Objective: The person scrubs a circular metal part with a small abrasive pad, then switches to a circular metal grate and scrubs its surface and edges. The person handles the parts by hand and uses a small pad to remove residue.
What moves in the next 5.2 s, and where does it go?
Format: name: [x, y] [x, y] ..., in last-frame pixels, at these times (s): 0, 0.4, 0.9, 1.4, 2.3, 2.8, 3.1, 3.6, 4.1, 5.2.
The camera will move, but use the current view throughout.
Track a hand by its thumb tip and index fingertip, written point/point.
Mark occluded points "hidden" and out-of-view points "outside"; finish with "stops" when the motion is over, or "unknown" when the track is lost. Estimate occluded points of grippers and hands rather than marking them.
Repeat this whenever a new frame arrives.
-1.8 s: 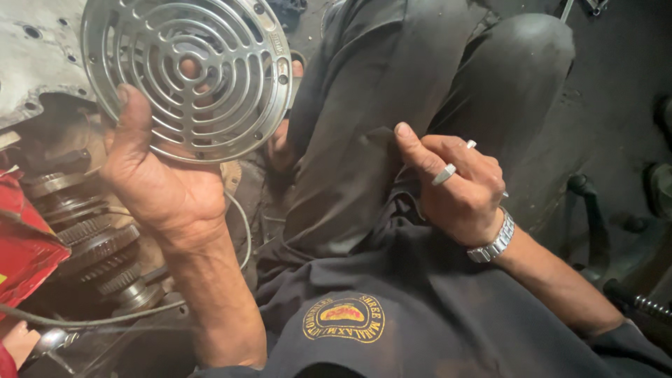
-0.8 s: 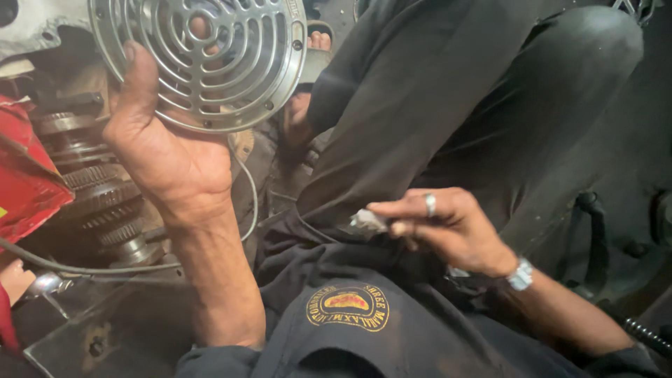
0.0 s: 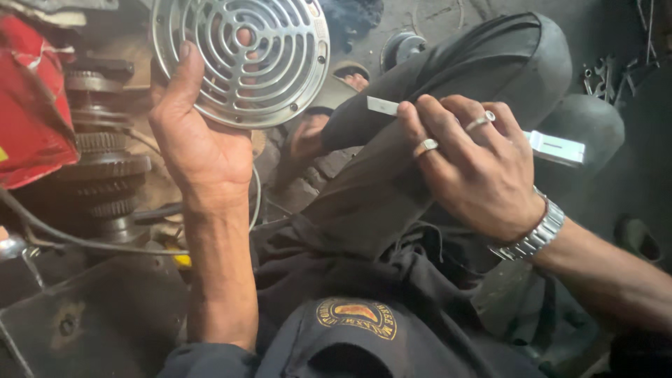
round chrome metal grate: [243, 42] [251, 50] [265, 57] [266, 59] [276, 59] [280, 59] [280, 62] [280, 62] [274, 55] [273, 54]
metal utility knife: [472, 128] [519, 167] [513, 178] [524, 121] [542, 50] [548, 67] [549, 71] [547, 84] [563, 62] [549, 74]
left hand: [190, 52]/[192, 16] [200, 62]/[196, 31] [218, 66]/[215, 34] [224, 62]/[220, 21] [232, 62]/[230, 25] [238, 63]/[236, 23] [236, 65]/[236, 27] [234, 64]/[236, 25] [228, 58]/[229, 16] [225, 59]/[225, 18]
right hand: [426, 146]/[405, 102] [455, 172]/[435, 136] [541, 195]/[509, 167] [549, 137]/[538, 120] [563, 46]/[538, 29] [571, 64]/[556, 29] [571, 77]/[565, 37] [567, 93]/[560, 54] [593, 62]/[583, 31] [559, 91]/[559, 52]

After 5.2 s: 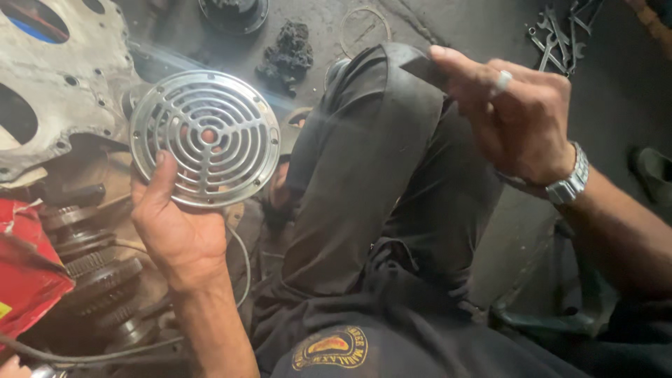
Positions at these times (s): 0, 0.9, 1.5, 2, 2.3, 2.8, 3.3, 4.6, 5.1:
metal utility knife: [436, 79] [451, 121] [420, 177] [399, 206] [364, 269] [377, 237] hidden hidden [364, 245]
right hand: [452, 87]/[432, 61] [441, 108]/[437, 73] [418, 177]/[381, 169] [394, 216]/[360, 188] [364, 272]/[323, 258] [381, 235]/[347, 202] [417, 141]/[392, 119] [406, 140]/[387, 115] [351, 261]/[314, 246]

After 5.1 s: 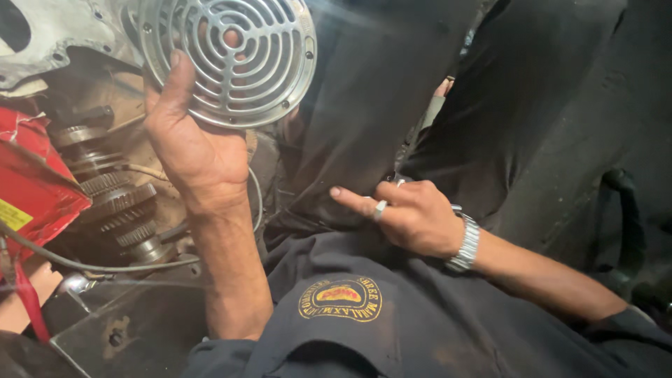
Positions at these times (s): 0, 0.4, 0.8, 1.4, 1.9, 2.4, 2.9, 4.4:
round chrome metal grate: [229, 43] [229, 47] [238, 52] [240, 53] outside outside [585, 25] [594, 26]
metal utility knife: [397, 191] [425, 46] [555, 10] outside [585, 14] [668, 140] [576, 134] [585, 122]
left hand: [179, 59]/[172, 23] [185, 66]/[173, 28] [196, 65]/[184, 24] [197, 65]/[181, 26] [165, 27]/outside outside outside outside
right hand: [380, 209]/[340, 187] [446, 87]/[424, 3] [484, 23]/outside outside [608, 37]/outside outside [584, 129]/[609, 90] [588, 109]/[605, 96]

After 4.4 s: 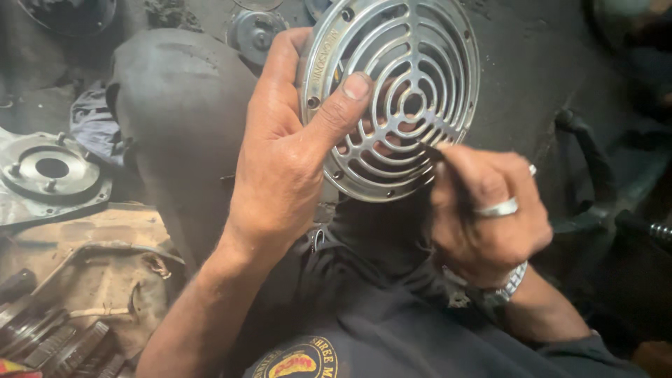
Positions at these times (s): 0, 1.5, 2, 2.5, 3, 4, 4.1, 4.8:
round chrome metal grate: [397, 99] [531, 89] [538, 87] [487, 92] [473, 114] [398, 111] [406, 112] [403, 121]
metal utility knife: [443, 168] [512, 159] [531, 161] [499, 186] [488, 176] [461, 153] [459, 148] [465, 167]
left hand: [361, 79]/[349, 51] [460, 174]/[477, 106] [462, 174]/[492, 112] [449, 170]/[452, 82] [470, 196]/[468, 88] [378, 175]/[393, 125] [377, 176]/[396, 127] [381, 180]/[400, 139]
right hand: [445, 150]/[449, 142] [515, 129]/[515, 109] [495, 119]/[514, 114] [508, 153]/[504, 143] [460, 160]/[460, 138] [438, 139]/[456, 116] [431, 134]/[447, 110] [441, 152]/[458, 133]

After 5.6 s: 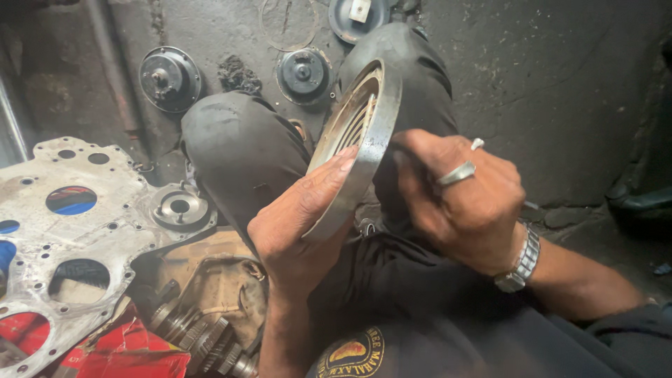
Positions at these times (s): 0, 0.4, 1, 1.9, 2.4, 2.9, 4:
round chrome metal grate: [355, 145] [343, 141] [335, 133] stops
metal utility knife: [436, 176] [422, 179] [411, 170] [437, 166] [435, 167] [432, 165] [433, 159]
left hand: [356, 193]/[346, 161] [346, 186]/[329, 158] [344, 178]/[326, 164] [344, 180]/[329, 161] [344, 181]/[327, 160] [345, 181]/[327, 157] [344, 183]/[328, 163]
right hand: [402, 155]/[406, 137] [399, 167]/[401, 149] [384, 150]/[388, 137] [389, 145]/[386, 132] [394, 142]/[395, 122] [384, 144]/[382, 120] [392, 143]/[388, 124]

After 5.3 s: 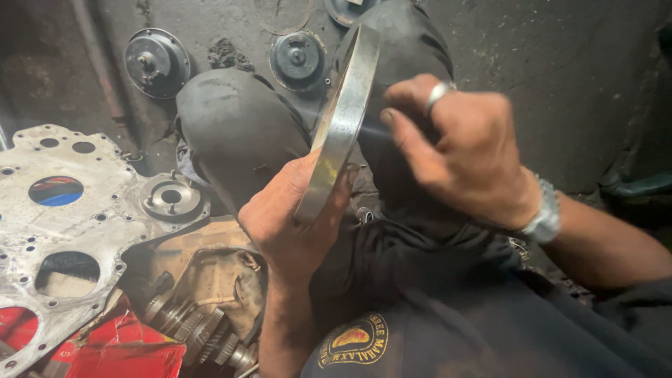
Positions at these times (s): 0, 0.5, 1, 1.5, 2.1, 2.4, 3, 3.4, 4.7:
metal utility knife: [420, 126] [457, 133] [474, 125] [460, 128] [482, 132] [477, 120] [447, 137] [417, 144] [417, 147]
left hand: [347, 168]/[329, 142] [350, 172]/[332, 145] [352, 172]/[338, 145] stops
right hand: [387, 114]/[392, 99] [409, 117]/[401, 104] [410, 111]/[397, 88] [399, 132]/[399, 107] [417, 141]/[400, 126] [419, 117]/[402, 99] [397, 137]/[396, 113] [394, 143]/[397, 128] [391, 140]/[392, 122]

